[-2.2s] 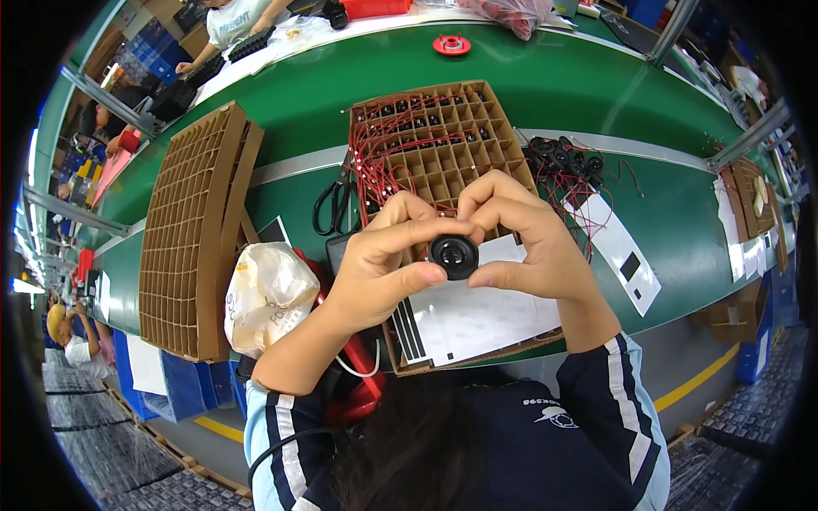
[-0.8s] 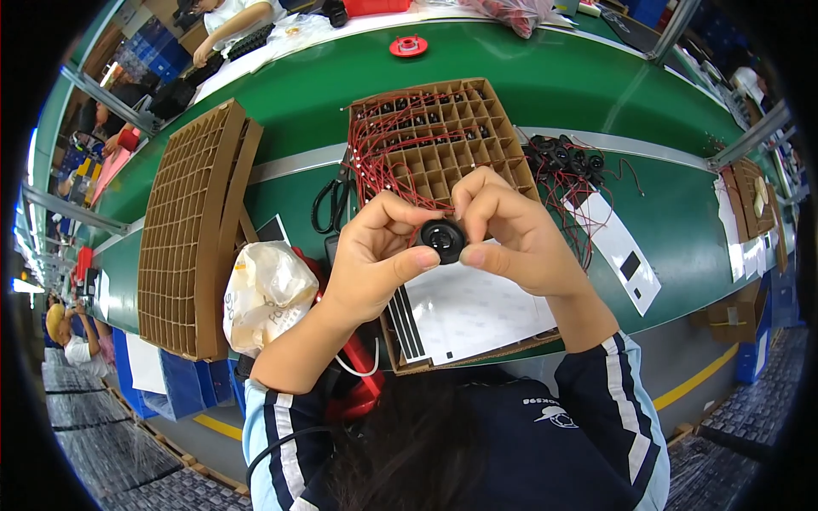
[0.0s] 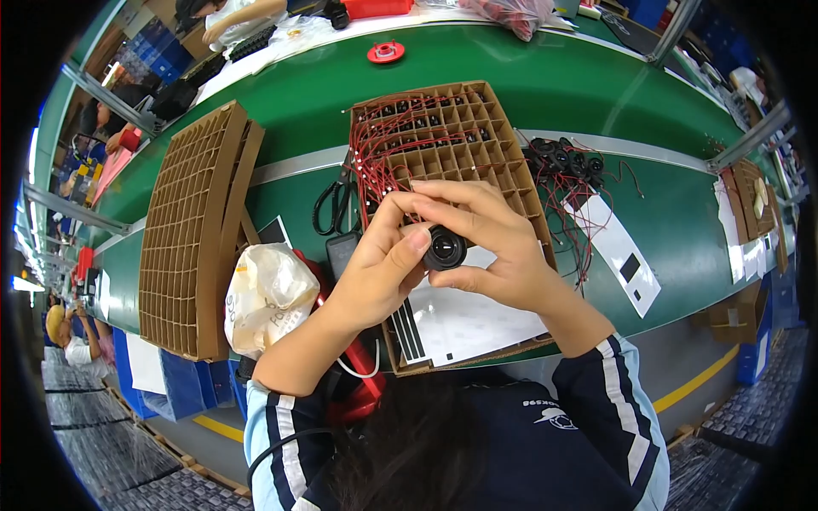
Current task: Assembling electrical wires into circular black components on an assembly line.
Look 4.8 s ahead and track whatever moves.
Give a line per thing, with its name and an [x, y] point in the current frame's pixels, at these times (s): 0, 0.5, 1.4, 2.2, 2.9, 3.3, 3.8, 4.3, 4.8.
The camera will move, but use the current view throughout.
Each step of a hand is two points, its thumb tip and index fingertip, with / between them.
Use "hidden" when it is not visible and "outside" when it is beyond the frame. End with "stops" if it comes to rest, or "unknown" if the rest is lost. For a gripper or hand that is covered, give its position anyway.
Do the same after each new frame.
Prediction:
round black speaker with red wires: [444, 248] [448, 254] [423, 262] [438, 270] [436, 268] [435, 265] [435, 260] [245, 271] [449, 278]
left hand: [420, 226]/[434, 203] [417, 218]/[451, 221] [391, 208]/[444, 262] [419, 220]/[457, 262] [415, 225]/[452, 260] [417, 231]/[453, 259] [466, 295]/[447, 231] [217, 258]/[288, 255] [449, 254]/[458, 304]
right hand: [435, 287]/[422, 205] [438, 299]/[423, 220] [431, 287]/[422, 226] [431, 302]/[427, 235] [431, 293]/[422, 229] [433, 290]/[424, 230] [437, 286]/[424, 222] [462, 311]/[447, 272] [585, 310]/[586, 294]

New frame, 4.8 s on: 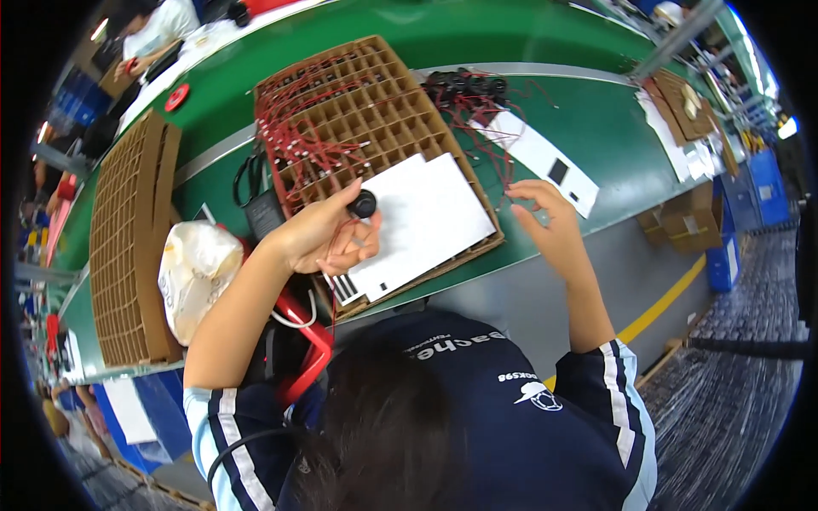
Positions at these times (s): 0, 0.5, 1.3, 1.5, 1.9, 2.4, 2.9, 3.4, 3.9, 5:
round black speaker with red wires: [362, 203] [363, 213] [308, 232] [314, 235] [304, 222] [292, 221] [294, 223] [295, 221] [295, 220] [304, 219]
small black adhesive pad: [574, 197] [574, 197] [574, 197] [576, 198] [517, 200] [301, 226] [278, 229] [274, 227] hidden hidden
left hand: [357, 181]/[376, 227] [365, 196]/[379, 233] [306, 212]/[332, 224] [313, 217]/[336, 228] [299, 201]/[326, 213] [276, 199]/[315, 212] [279, 200]/[307, 214] [280, 202]/[310, 210] [280, 197]/[316, 209] [311, 215]/[328, 211]
right hand: [516, 211]/[512, 194] [578, 204]/[582, 200] [579, 200]/[581, 199] [580, 201]/[583, 201] [584, 192]/[586, 193] [349, 218]/[348, 211] [314, 222]/[319, 217] [310, 218]/[318, 216] [314, 216]/[318, 218] [319, 223]/[331, 217]

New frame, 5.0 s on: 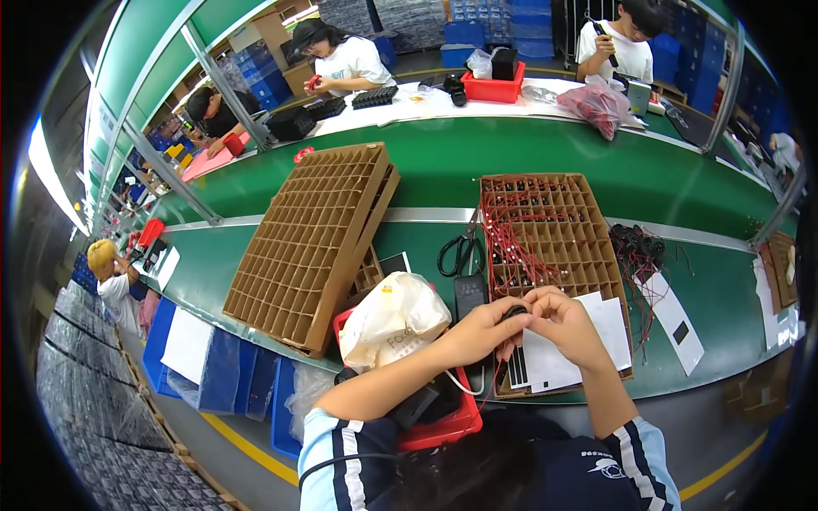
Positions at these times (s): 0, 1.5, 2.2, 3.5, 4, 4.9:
round black speaker with red wires: [515, 314] [527, 266] hidden hidden hidden hidden
left hand: [526, 315]/[532, 315] [534, 258]/[534, 249] [527, 286]/[530, 280] [517, 280]/[516, 261] [520, 283]/[529, 265] [548, 245]/[562, 249]
right hand: [528, 322]/[535, 321] [552, 349]/[586, 285] [716, 271]/[733, 240] [608, 305]/[616, 296] [603, 310]/[611, 304] [614, 305]/[616, 301]

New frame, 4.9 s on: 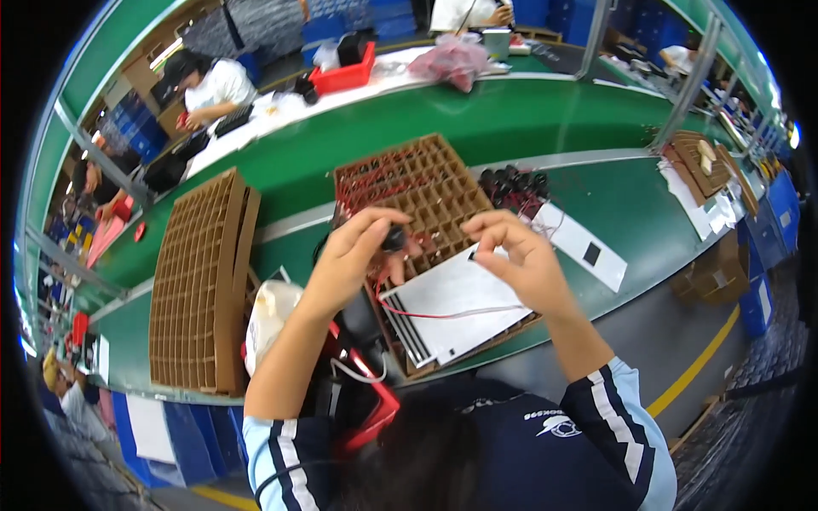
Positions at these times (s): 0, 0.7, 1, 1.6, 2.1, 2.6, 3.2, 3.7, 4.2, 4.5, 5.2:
round black speaker with red wires: [392, 238] [416, 266] [419, 272] [387, 300] hidden hidden hidden hidden hidden [422, 253] [447, 250]
black foam adhesive strip: hidden hidden hidden hidden hidden hidden [416, 332] hidden hidden hidden [453, 235]
left hand: [383, 221]/[403, 218] [399, 250]/[418, 244] [404, 255]/[422, 250] [396, 277]/[400, 284] [407, 288]/[404, 292] [407, 294]/[399, 287] [409, 299]/[398, 289] [410, 301]/[402, 289] [418, 310]/[412, 289] [432, 268]/[423, 241] [451, 262]/[450, 236]
right hand: [479, 257]/[481, 252] [438, 269]/[434, 265] [439, 272]/[436, 268] [404, 324]/[404, 295] [411, 313]/[406, 295] [416, 311]/[412, 296] [420, 312]/[418, 300] [421, 311]/[412, 300] [526, 333]/[527, 318] [481, 284]/[470, 261] [466, 235]/[458, 221]

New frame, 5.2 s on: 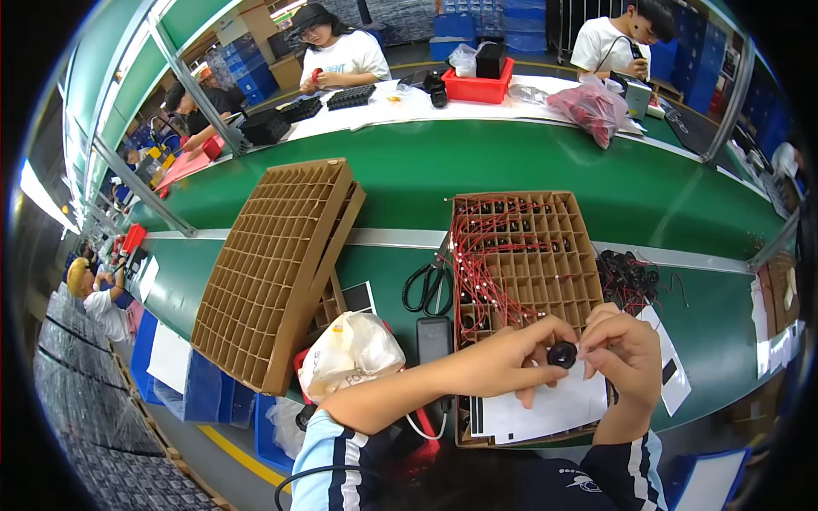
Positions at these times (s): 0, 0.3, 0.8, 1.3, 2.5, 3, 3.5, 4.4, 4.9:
round black speaker with red wires: [561, 355] [559, 337] [558, 344] [557, 347] [542, 335] [543, 329] [539, 318] [540, 329] [540, 326]
black foam adhesive strip: [578, 351] [579, 340] [567, 350] [562, 352] [550, 340] [553, 334] [550, 329] [548, 334] hidden
left hand: [561, 372]/[568, 339] [561, 361]/[577, 325] [557, 365]/[573, 327] [559, 366]/[572, 330] [551, 347]/[536, 321] [546, 335]/[534, 316] [537, 315]/[532, 302] [543, 320]/[535, 316] [548, 334]/[539, 315]
right hand: [589, 356]/[588, 340] [588, 351]/[587, 343] [572, 359]/[572, 354] [566, 358]/[566, 350] [560, 348]/[563, 342] [558, 341]/[566, 331] [555, 338]/[564, 339] [553, 339]/[559, 342] [550, 343]/[562, 336]

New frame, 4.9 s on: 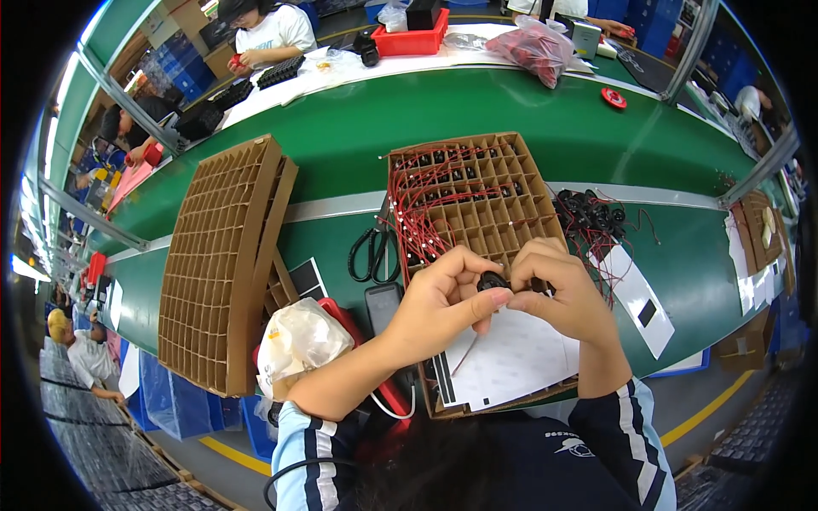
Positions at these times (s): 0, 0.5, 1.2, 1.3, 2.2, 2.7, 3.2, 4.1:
round black speaker with red wires: [493, 285] [490, 281] [487, 279] [487, 282] [491, 272] [491, 264] [490, 278] [501, 280]
left hand: [503, 294]/[491, 272] [500, 285]/[482, 265] [505, 287]/[476, 268] [504, 287]/[478, 270] [497, 282]/[472, 260] [491, 275]/[469, 253] [497, 283]/[477, 265] [489, 271]/[497, 269]

